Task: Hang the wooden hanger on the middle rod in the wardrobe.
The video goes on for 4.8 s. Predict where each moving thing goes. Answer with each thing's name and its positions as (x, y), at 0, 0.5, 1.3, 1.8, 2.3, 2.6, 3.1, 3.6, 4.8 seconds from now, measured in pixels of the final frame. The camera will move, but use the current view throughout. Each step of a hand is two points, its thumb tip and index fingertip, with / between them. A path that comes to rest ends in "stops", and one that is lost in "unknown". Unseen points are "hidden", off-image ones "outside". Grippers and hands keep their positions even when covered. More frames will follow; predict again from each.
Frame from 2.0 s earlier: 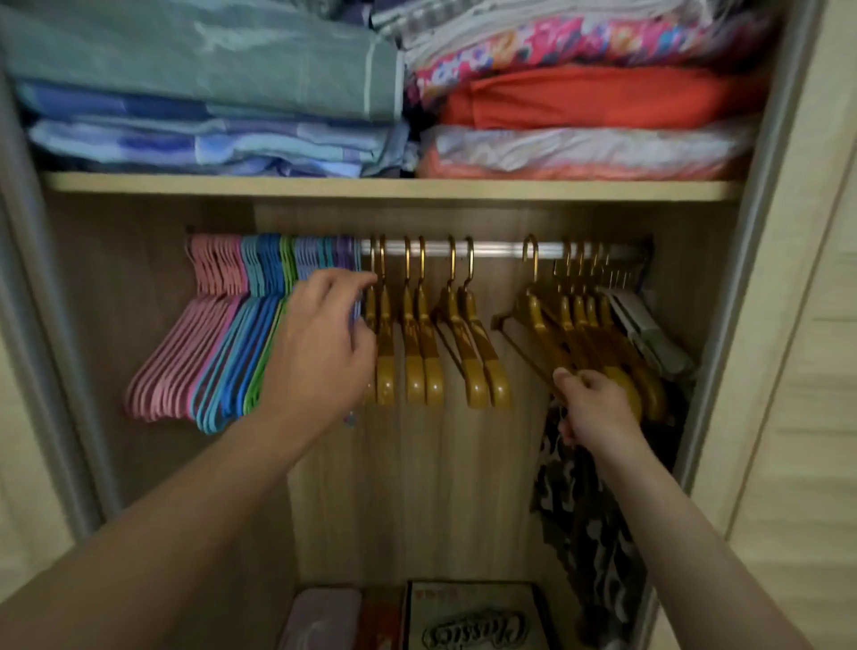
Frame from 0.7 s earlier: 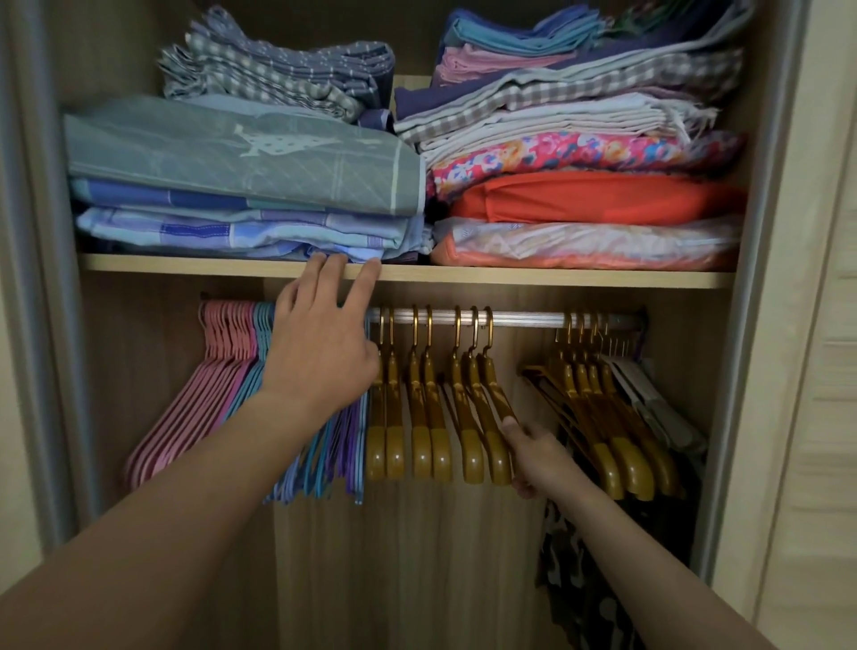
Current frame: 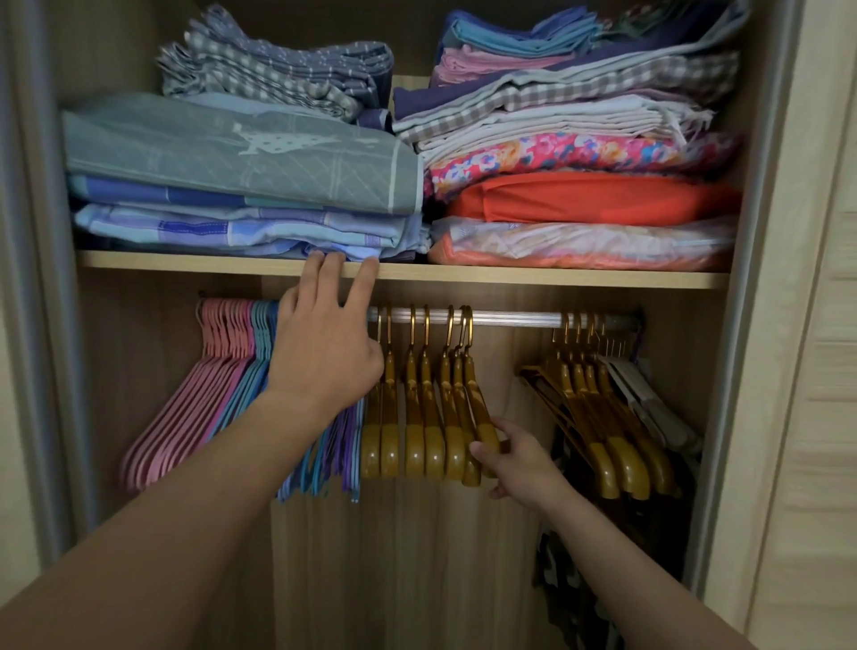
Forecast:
wooden hanger with gold hook: (576, 415) (576, 415) (576, 415) (576, 415) (576, 415) (576, 415) (564, 395) (512, 486) outside
left hand: (368, 336)/(365, 255) (371, 334)/(364, 258) (369, 334)/(363, 259) (366, 334)/(364, 259) (366, 331)/(364, 258) (369, 332)/(364, 259) (369, 331)/(363, 260) (374, 349)/(369, 280) outside
right hand: (469, 442)/(479, 416) (576, 488)/(577, 420) (546, 490)/(547, 420) (469, 464)/(472, 461) (481, 463)/(491, 459) (594, 499)/(572, 427) (603, 412)/(618, 369) (553, 472)/(540, 444) outside

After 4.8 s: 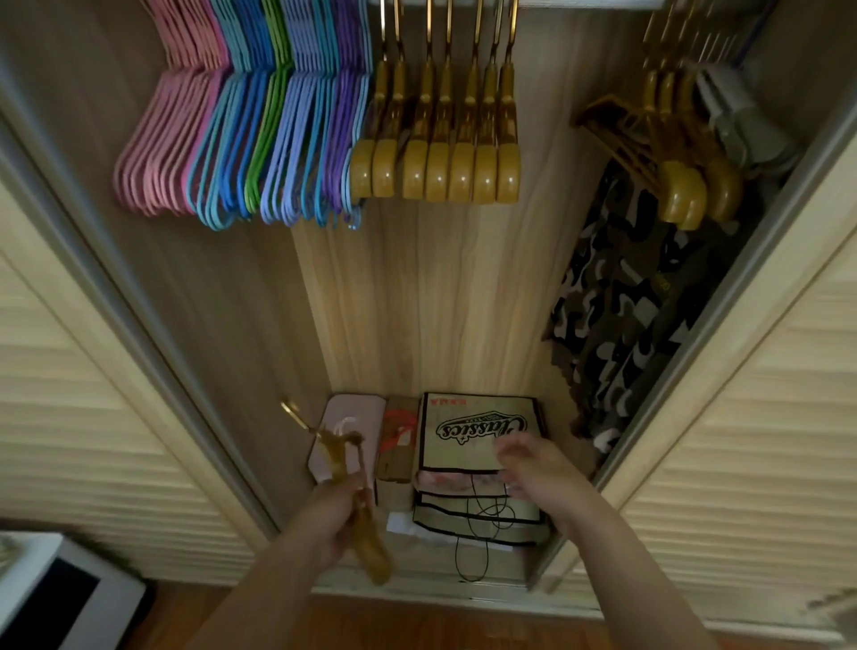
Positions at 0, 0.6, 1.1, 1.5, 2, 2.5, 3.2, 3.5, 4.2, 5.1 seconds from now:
wooden hanger with gold hook: (351, 493) (494, 420) (586, 138) (576, 75) (541, 108) (533, 118) (540, 124) stops
wooden hanger with gold hook: (656, 145) (656, 145) (656, 145) (656, 145) (656, 145) (656, 145) (656, 145) (651, 117) (634, 116) (527, 330)
left hand: (366, 481)/(373, 493) (453, 432)/(467, 424) outside outside outside outside outside outside outside (436, 101)/outside
right hand: (498, 451)/(486, 448) (509, 434)/(501, 451) (607, 184)/(585, 206) (598, 95)/(583, 118) (552, 123)/(540, 143) (539, 132)/(525, 156) (551, 132)/(545, 149) (600, 133)/(622, 115) (647, 153)/(672, 80) (573, 312)/(559, 309)

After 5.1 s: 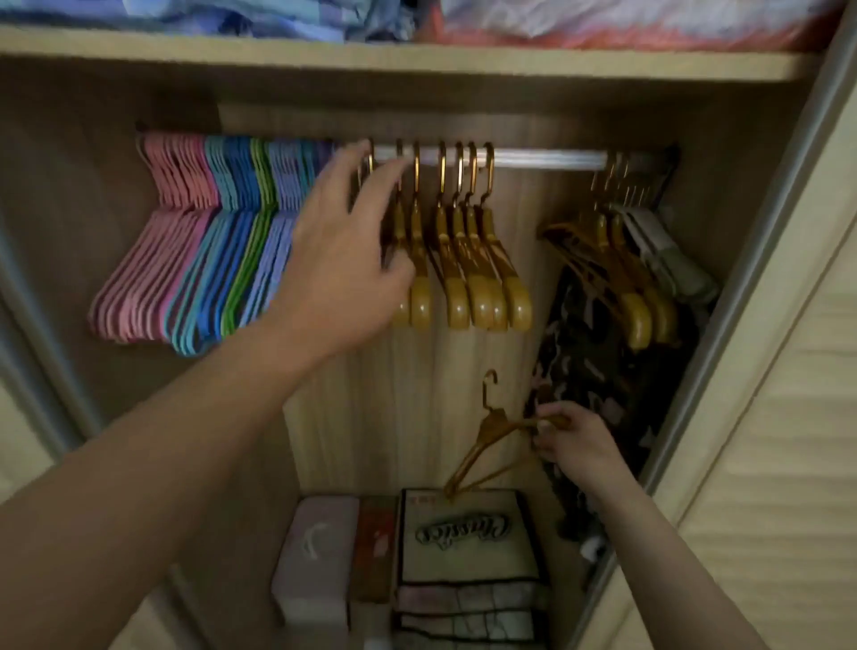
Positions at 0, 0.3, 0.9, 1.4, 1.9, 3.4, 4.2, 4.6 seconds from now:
wooden hanger with gold hook: (502, 442) (439, 622) (379, 591) (372, 563) (393, 537) (564, 279) (517, 258) (513, 265)
left hand: (405, 269)/(403, 179) (399, 594)/(402, 592) (340, 623)/(343, 636) (366, 576)/(372, 584) (414, 518)/(420, 521) (384, 142)/(387, 38) (385, 161)/(388, 32) (385, 161)/(388, 31)
right hand: (544, 431)/(530, 430) (517, 550)/(507, 562) (525, 373)/(535, 364) (478, 316)/(485, 309) (486, 321)/(475, 324) (583, 312)/(589, 279) (519, 271)/(521, 257) (511, 277)/(516, 261)

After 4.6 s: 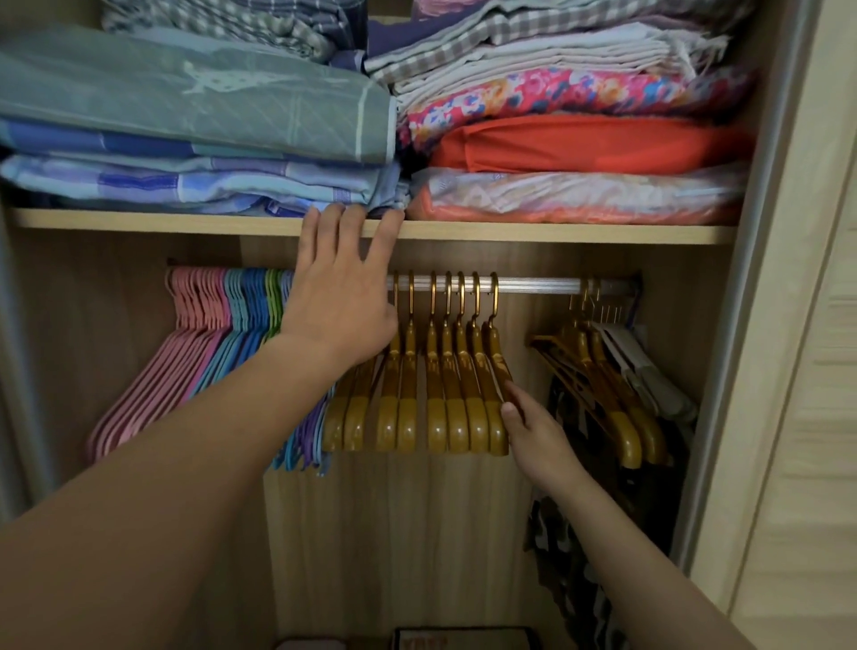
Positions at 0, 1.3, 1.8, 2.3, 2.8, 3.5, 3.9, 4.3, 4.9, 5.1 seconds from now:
wooden hanger with gold hook: (595, 385) (585, 369) (574, 345) (490, 619) outside outside outside outside (582, 404) (570, 376)
left hand: (383, 301)/(387, 208) (386, 297)/(384, 205) (386, 296)/(386, 205) (409, 492)/(422, 442) outside outside outside (346, 615)/(351, 557) (393, 280)/(387, 206) (390, 284)/(388, 208)
right hand: (500, 395)/(504, 377) (606, 433)/(603, 374) (590, 355)/(596, 329) (546, 601)/(536, 585) outside outside outside outside (612, 452)/(602, 460) (596, 413)/(584, 420)

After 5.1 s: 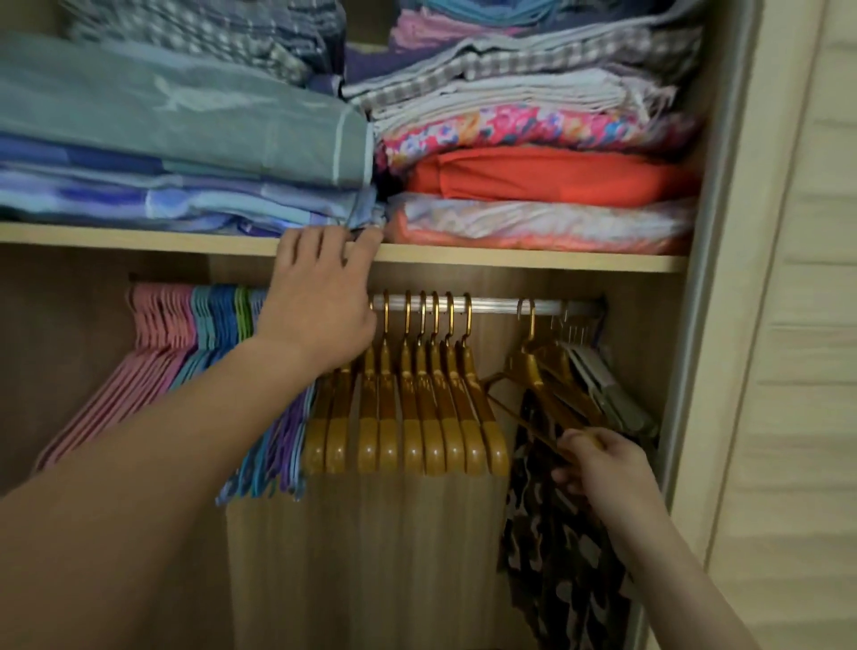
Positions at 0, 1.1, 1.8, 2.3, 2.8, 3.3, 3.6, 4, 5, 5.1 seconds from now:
wooden hanger with gold hook: (541, 395) (498, 397) stops
wooden hanger with gold hook: (570, 389) (570, 389) (569, 392) (567, 397) (558, 377) (521, 404) (510, 568) outside outside outside
left hand: (366, 304)/(365, 230) (370, 312)/(370, 232) (371, 307)/(366, 231) (370, 307)/(366, 231) (372, 308)/(366, 232) (371, 312)/(367, 231) (384, 321)/(370, 236) outside outside outside
right hand: (565, 432)/(555, 438) (513, 410)/(496, 420) (572, 462)/(586, 428) (587, 463)/(594, 449) (567, 405)/(586, 375) (546, 418)/(545, 402) (540, 557)/(534, 548) outside outside outside

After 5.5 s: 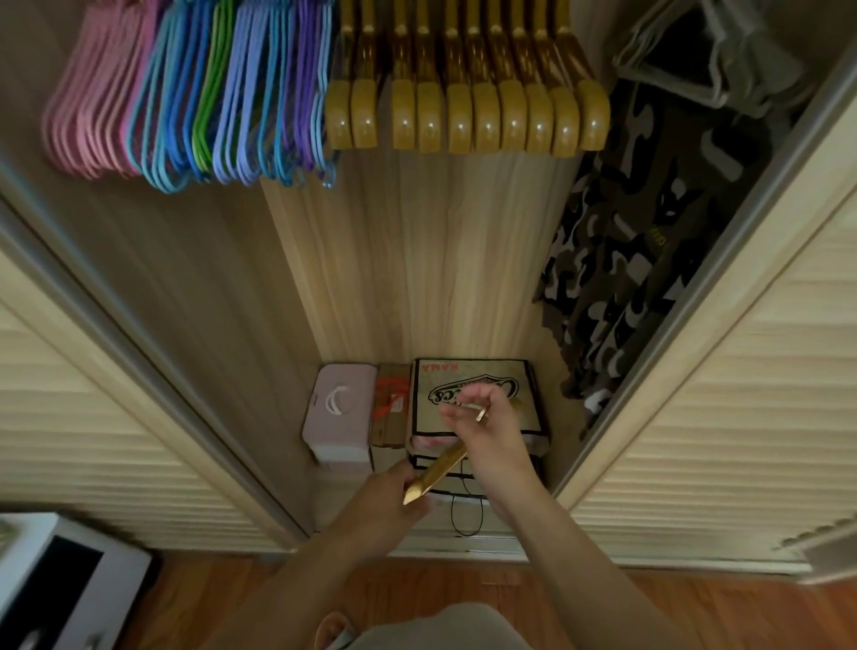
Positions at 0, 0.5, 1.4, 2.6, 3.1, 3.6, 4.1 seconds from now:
wooden hanger with gold hook: (442, 466) (442, 469) (432, 378) outside (604, 37) (600, 40) (587, 55)
left hand: (436, 494)/(419, 496) (438, 498)/(419, 502) (472, 400)/(469, 398) outside outside outside outside
right hand: (451, 418)/(457, 401) (458, 406)/(468, 416) (458, 452)/(460, 445) (648, 42)/(631, 59) (613, 56)/(603, 77) (591, 81)/(582, 85) (563, 87)/(558, 90)

